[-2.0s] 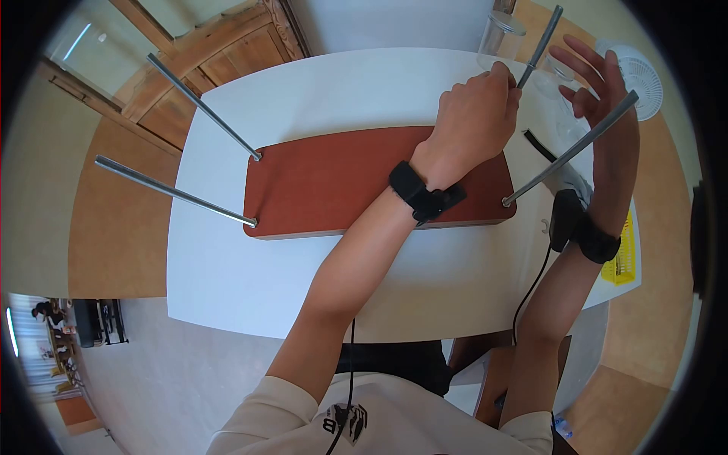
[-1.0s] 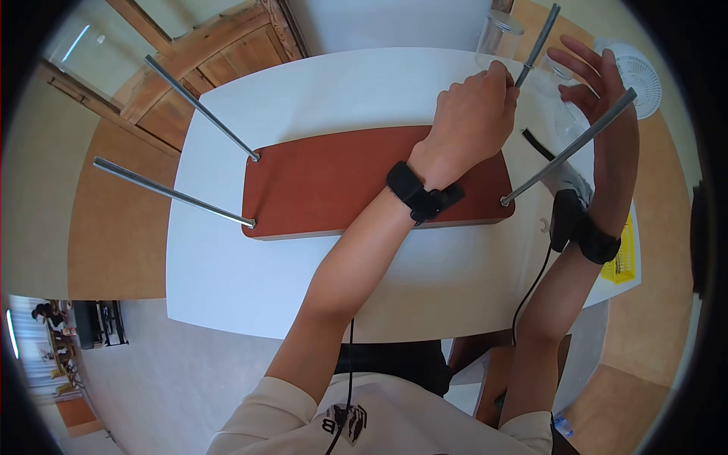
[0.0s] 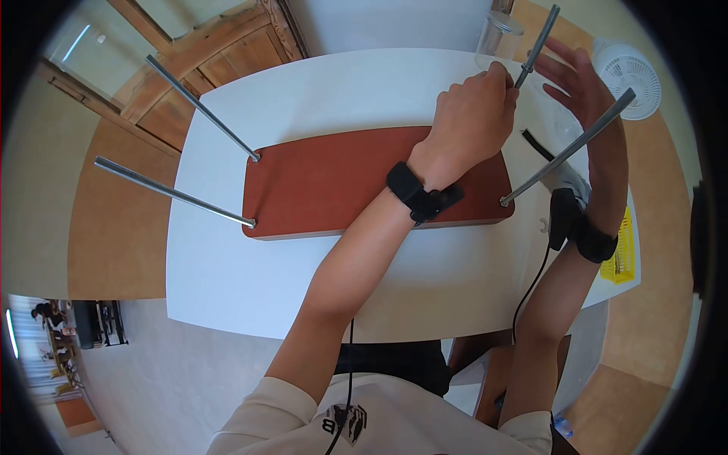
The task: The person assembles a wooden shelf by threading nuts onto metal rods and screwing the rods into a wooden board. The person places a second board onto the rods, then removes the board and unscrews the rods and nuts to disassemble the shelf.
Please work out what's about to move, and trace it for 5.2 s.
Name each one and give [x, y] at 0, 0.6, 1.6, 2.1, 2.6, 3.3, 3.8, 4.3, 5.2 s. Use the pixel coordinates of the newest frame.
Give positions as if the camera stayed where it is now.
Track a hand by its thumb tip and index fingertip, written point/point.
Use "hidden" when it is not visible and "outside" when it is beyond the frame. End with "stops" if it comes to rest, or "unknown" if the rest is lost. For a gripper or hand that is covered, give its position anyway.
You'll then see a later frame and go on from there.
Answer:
small metal hex nut: [527, 68] [525, 69] [524, 71] hidden hidden hidden [519, 79] stops
left hand: [511, 93]/[500, 90] [510, 93]/[500, 91] [508, 73]/[515, 40] [526, 69]/[544, 40] [542, 65]/[552, 56] [542, 76]/[549, 68] [542, 65]/[549, 58] [543, 56]/[549, 58] [542, 62]/[552, 60]
right hand: [587, 54]/[550, 46] [595, 59]/[559, 49] [598, 58]/[563, 51] [603, 61]/[567, 52] [595, 59]/[562, 51] [588, 57]/[555, 49] [595, 56]/[564, 42] [598, 55]/[567, 41] [593, 56]/[557, 43]

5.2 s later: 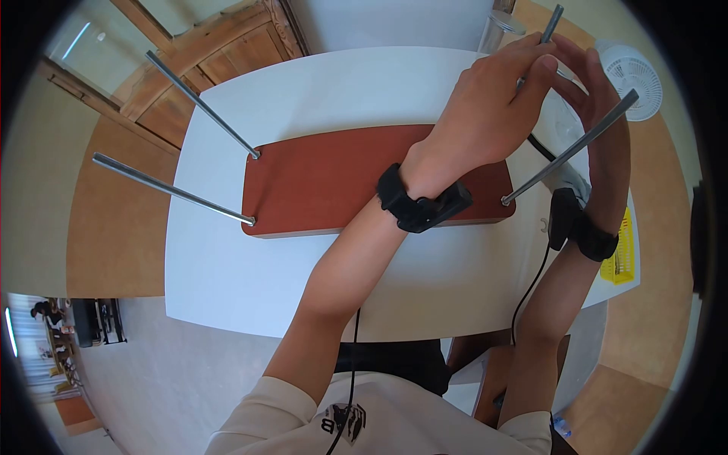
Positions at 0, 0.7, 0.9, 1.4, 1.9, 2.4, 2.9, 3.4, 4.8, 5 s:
left hand: [546, 61]/[555, 60] [546, 61]/[561, 67] [546, 63]/[563, 67] [546, 61]/[561, 64] [547, 62]/[560, 68] [547, 63]/[561, 69] [546, 65]/[560, 66] [548, 65]/[561, 71] [546, 66]/[556, 72] [547, 68]/[554, 76]
right hand: [596, 57]/[560, 43] [589, 67]/[561, 54] [588, 63]/[560, 52] [591, 61]/[565, 48] [584, 73]/[561, 51] [586, 71]/[559, 52] [585, 69]/[556, 50] [583, 78]/[556, 51] [576, 78]/[556, 54] [571, 77]/[550, 55]

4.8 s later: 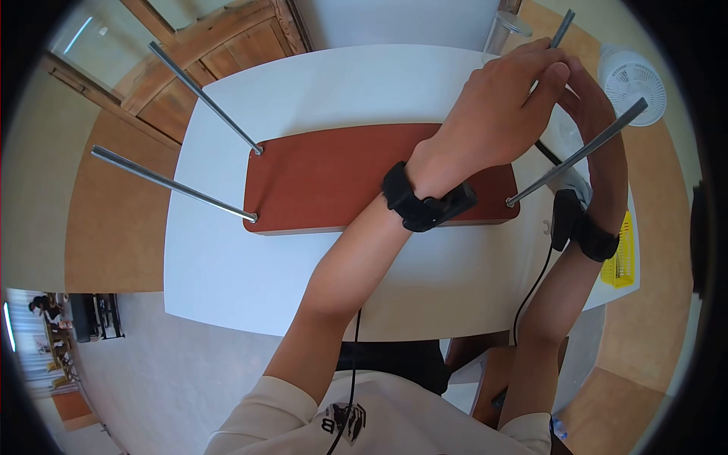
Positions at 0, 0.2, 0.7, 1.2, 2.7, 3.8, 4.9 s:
left hand: [557, 70]/[566, 76] [557, 72]/[563, 80] [560, 75]/[562, 77] [562, 80]/[563, 87] [565, 86]/[565, 85] stops
right hand: [583, 82]/[563, 57] [578, 80]/[558, 58] [575, 78]/[558, 57] [566, 84]/[550, 62] [571, 86]/[552, 65] [568, 85]/[550, 64] [562, 82]/[545, 66]

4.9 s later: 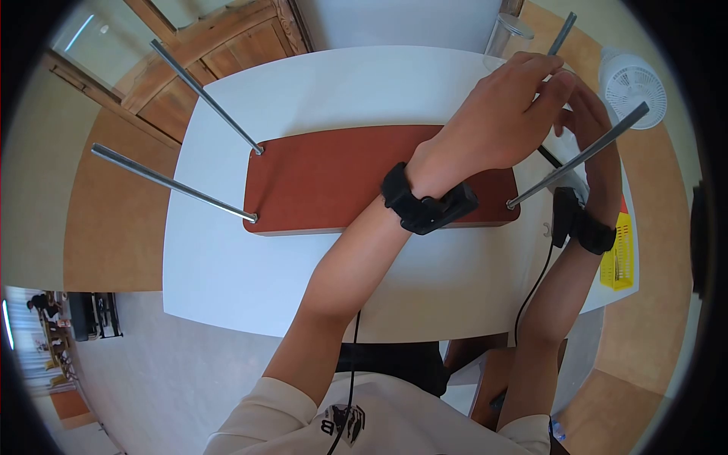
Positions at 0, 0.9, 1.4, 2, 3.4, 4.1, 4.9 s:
left hand: [565, 86]/[561, 83] [563, 84]/[561, 80] [563, 88]/[561, 86] [557, 92]/[553, 99] [573, 89]/[573, 96] [576, 84]/[571, 74] [499, 51]/[493, 40]
right hand: [564, 81]/[547, 65] [568, 84]/[550, 69] [570, 82]/[559, 72] [582, 101]/[569, 81] [339, 137]/[326, 111] [493, 88]/[492, 38] [545, 89]/[527, 100]

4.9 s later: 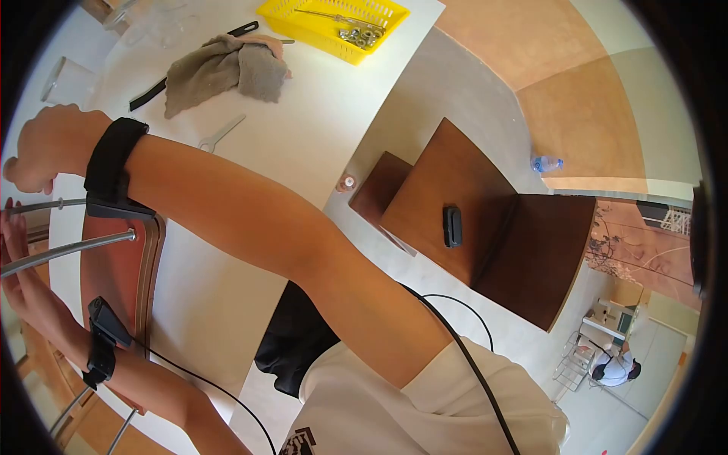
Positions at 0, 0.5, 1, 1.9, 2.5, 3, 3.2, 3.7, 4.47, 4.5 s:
small metal hex nut: [60, 204] [60, 204] [56, 219] [59, 216] [60, 216] [63, 217] [64, 217] [66, 217] [69, 216] [72, 213]
right hand: [31, 183]/[50, 182] [15, 197]/[45, 187] [31, 230]/[36, 206] [40, 222]/[36, 195] [39, 216]/[35, 194] [46, 218]/[41, 209] [41, 216]/[37, 199] [44, 194]/[33, 181] [46, 213]/[45, 185] [51, 211]/[47, 184]

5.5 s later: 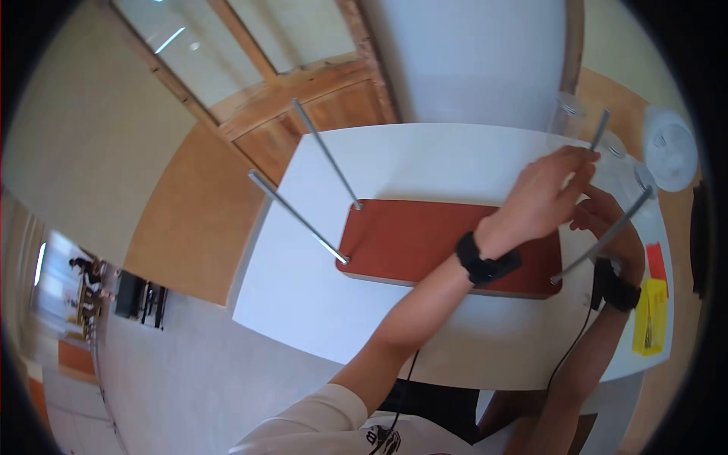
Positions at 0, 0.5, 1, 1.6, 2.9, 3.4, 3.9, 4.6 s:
right hand: [573, 211]/[569, 184] [566, 217]/[561, 195] [567, 207]/[563, 184] [564, 218]/[560, 199] [567, 220]/[562, 196] [561, 214]/[559, 204] [561, 222]/[560, 209] [559, 234]/[556, 216]

